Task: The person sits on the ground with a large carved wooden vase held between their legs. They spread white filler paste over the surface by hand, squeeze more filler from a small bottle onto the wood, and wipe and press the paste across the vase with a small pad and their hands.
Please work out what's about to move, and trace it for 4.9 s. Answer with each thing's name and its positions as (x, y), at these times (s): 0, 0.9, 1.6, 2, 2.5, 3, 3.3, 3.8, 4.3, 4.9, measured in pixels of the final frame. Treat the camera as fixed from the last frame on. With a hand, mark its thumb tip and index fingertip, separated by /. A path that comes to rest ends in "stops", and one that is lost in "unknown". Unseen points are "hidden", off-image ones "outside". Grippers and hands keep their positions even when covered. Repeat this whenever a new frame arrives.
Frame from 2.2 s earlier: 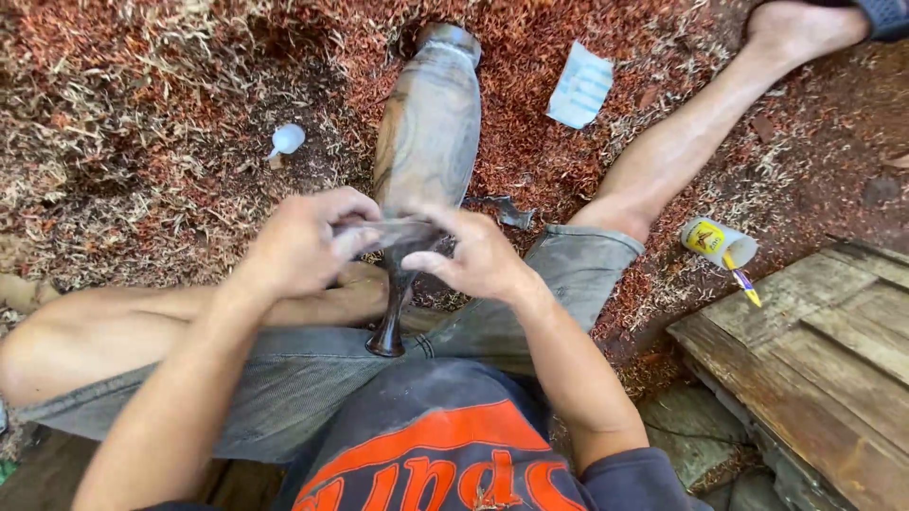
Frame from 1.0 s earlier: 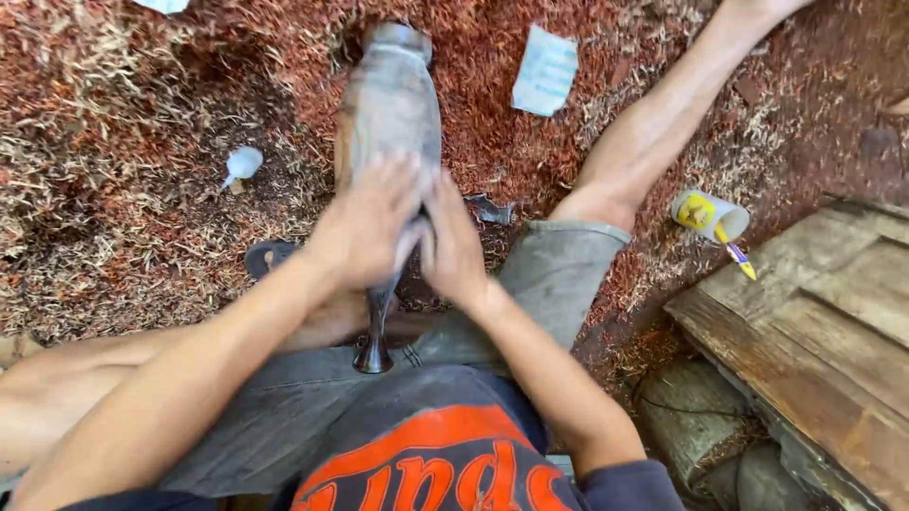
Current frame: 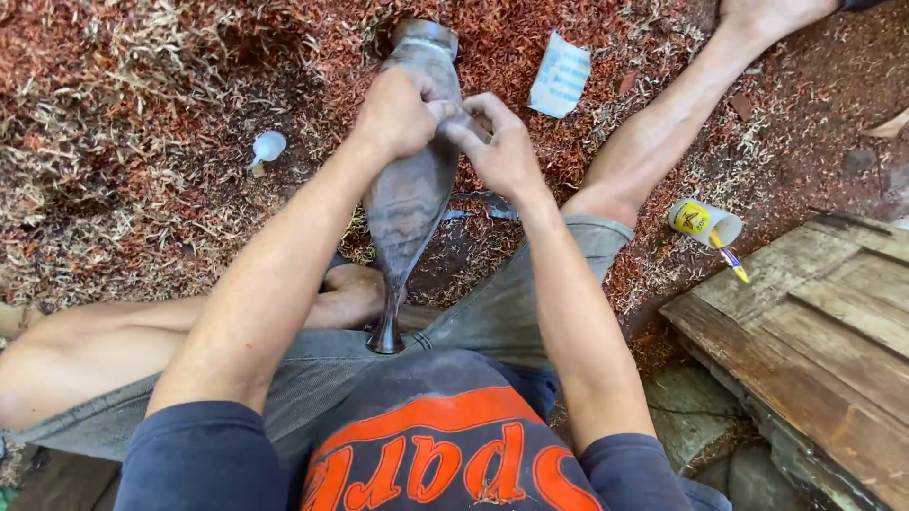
large carved wooden vase: (412, 168) (397, 163) (402, 155) (403, 151) (401, 154) (403, 150) (399, 153) (400, 147) (407, 154) (412, 147)
small folded grey pad: (454, 116) (422, 82) (423, 125) (428, 121) (426, 57) (426, 44) (432, 106) (416, 43) (410, 83) (396, 152)
left hand: (453, 107)/(444, 108) (410, 323)/(356, 269) (419, 323)/(359, 261) (421, 324)/(361, 261) (424, 324)/(362, 262) (423, 324)/(362, 262) (420, 321)/(358, 262) (420, 321)/(357, 258) (423, 322)/(363, 261) (428, 322)/(367, 258)
right hand: (451, 130)/(463, 113) (422, 89)/(422, 78) (416, 124)/(422, 116) (422, 117)/(428, 116) (422, 59)/(426, 71) (423, 42)/(427, 55) (431, 104)/(428, 119) (418, 57)/(420, 74) (402, 81)/(409, 80) (390, 150)/(400, 137)

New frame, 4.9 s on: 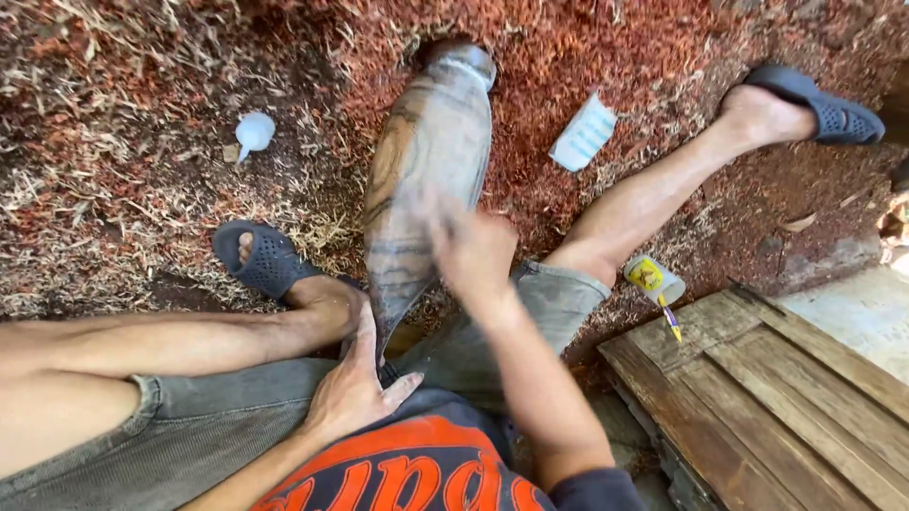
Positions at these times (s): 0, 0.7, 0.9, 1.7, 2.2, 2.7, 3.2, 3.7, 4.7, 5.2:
large carved wooden vase: (423, 182) (425, 177) (420, 162) (426, 162) (432, 163) (428, 155) (423, 147) (416, 164) (411, 159) (392, 156)
small folded grey pad: (426, 207) (497, 69) (488, 85) (484, 138) (497, 91) (453, 32) hidden hidden (426, 188) (424, 78)
left hand: (416, 378)/(357, 296) (414, 368)/(352, 289) (409, 349)/(354, 268) (417, 338)/(367, 260) (422, 338)/(368, 261) unknown
right hand: (423, 207)/(431, 190) (486, 76)/(523, 52) (489, 86)/(496, 77) (485, 173)/(481, 120) (486, 147)/(483, 105) (432, 78)/(456, 32) (445, 133)/(473, 92) (416, 205)/(419, 168) (425, 204)/(426, 164) (417, 135)/(417, 93)

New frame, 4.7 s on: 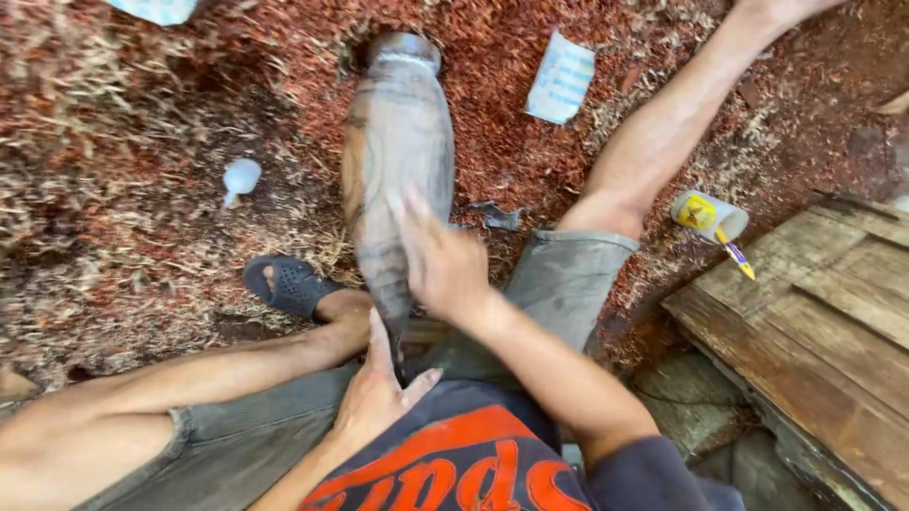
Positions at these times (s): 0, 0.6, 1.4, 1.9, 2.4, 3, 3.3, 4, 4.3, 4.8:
large carved wooden vase: (398, 173) (380, 175) (382, 183) (392, 189) (383, 174) (381, 180) (384, 181) (385, 183) (381, 181) (377, 182)
small folded grey pad: (406, 204) (380, 94) (392, 116) (414, 103) (421, 149) (417, 201) (420, 211) (414, 97) (399, 229) (409, 143)
right hand: (409, 220)/(399, 181) (389, 153)/(378, 111) (396, 170)/(380, 129) (412, 144)/(407, 113) (422, 185)/(410, 144) (424, 212)/(413, 177) (428, 226)/(419, 191) (425, 154)/(414, 122) (411, 240)/(395, 213) (416, 180)/(402, 147)

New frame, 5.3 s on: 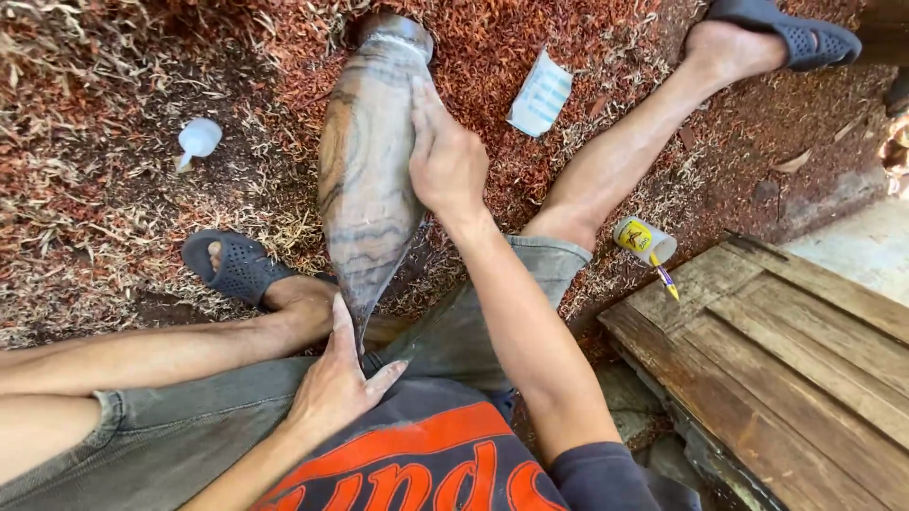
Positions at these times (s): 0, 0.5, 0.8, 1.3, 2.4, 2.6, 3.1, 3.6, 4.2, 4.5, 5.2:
large carved wooden vase: (372, 165) (371, 162) (368, 161) (377, 169) (379, 168) (379, 168) (382, 167) (372, 146) (371, 159) stops
small folded grey pad: (422, 88) (417, 138) (414, 89) (424, 109) (419, 172) (428, 122) (423, 168) (381, 204) (396, 98) (375, 198) (421, 26)
right hand: (420, 131)/(414, 100) (417, 179)/(411, 141) (416, 142)/(408, 110) (427, 158)/(420, 117) (427, 183)/(419, 152) (433, 161)/(426, 127) (420, 189)/(418, 151) (392, 225)/(382, 194) (394, 139)/(390, 108) (394, 224)/(378, 166) (421, 60)/(423, 70)

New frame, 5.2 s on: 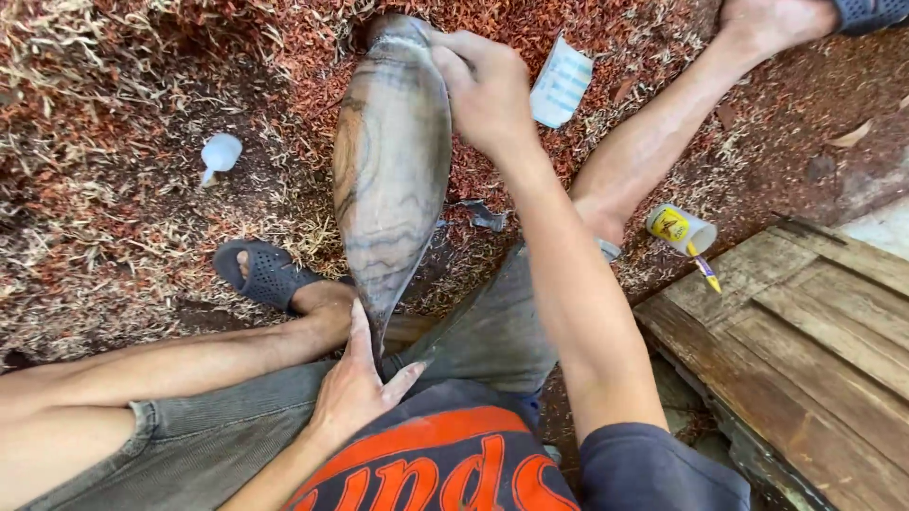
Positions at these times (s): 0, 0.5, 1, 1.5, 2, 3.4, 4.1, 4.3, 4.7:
small folded grey pad: (432, 40) (423, 311) (431, 159) (419, 104) (418, 147) (393, 236) (429, 144) (414, 176) (427, 162)
left hand: (416, 369)/(348, 302) (414, 357)/(412, 345) (427, 366)/(407, 313) (427, 365)/(357, 293) (425, 368)/(356, 294) (415, 352)/(342, 287) stops
right hand: (433, 73)/(436, 82) (423, 324)/(431, 294) (435, 199)/(430, 160) (419, 174)/(415, 113) (408, 188)/(403, 146) (410, 231)/(402, 202) (424, 178)/(414, 153) (418, 174)/(407, 152) (427, 165)/(418, 143)

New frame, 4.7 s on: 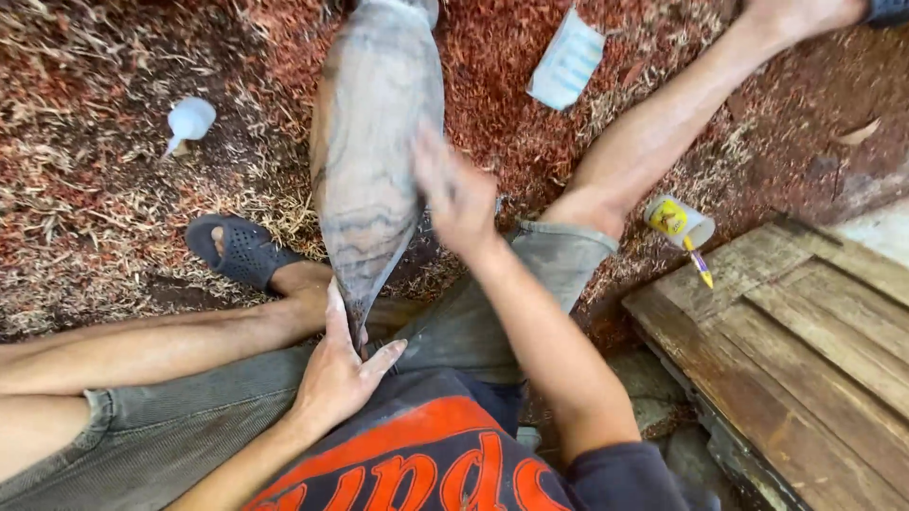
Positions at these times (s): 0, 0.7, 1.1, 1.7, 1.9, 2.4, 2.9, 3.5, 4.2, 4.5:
large carved wooden vase: (374, 150) (381, 152) (382, 152) (380, 142) (380, 144) (386, 141) (383, 143) (389, 163) (386, 181) (385, 196)
small folded grey pad: (426, 148) (406, 157) (417, 125) (412, 174) (441, 68) (409, 135) (347, 208) (412, 157) (427, 151) (416, 194)
left hand: (398, 348)/(324, 278) (398, 350)/(325, 281) (398, 347)/(332, 276) (398, 347)/(329, 275) (400, 347)/(330, 274) (400, 345)/(333, 270) (401, 350)/(333, 275) (359, 372)/(380, 307) (379, 348)/(371, 302) (407, 356)/(399, 328)
right hand: (426, 151)/(418, 126) (405, 174)/(391, 148) (411, 151)/(407, 118) (422, 173)/(407, 151) (437, 112)/(435, 77) (402, 162)/(392, 132) (379, 198)/(351, 166) (415, 166)/(395, 138) (415, 166)/(411, 137) (403, 210)/(404, 188)

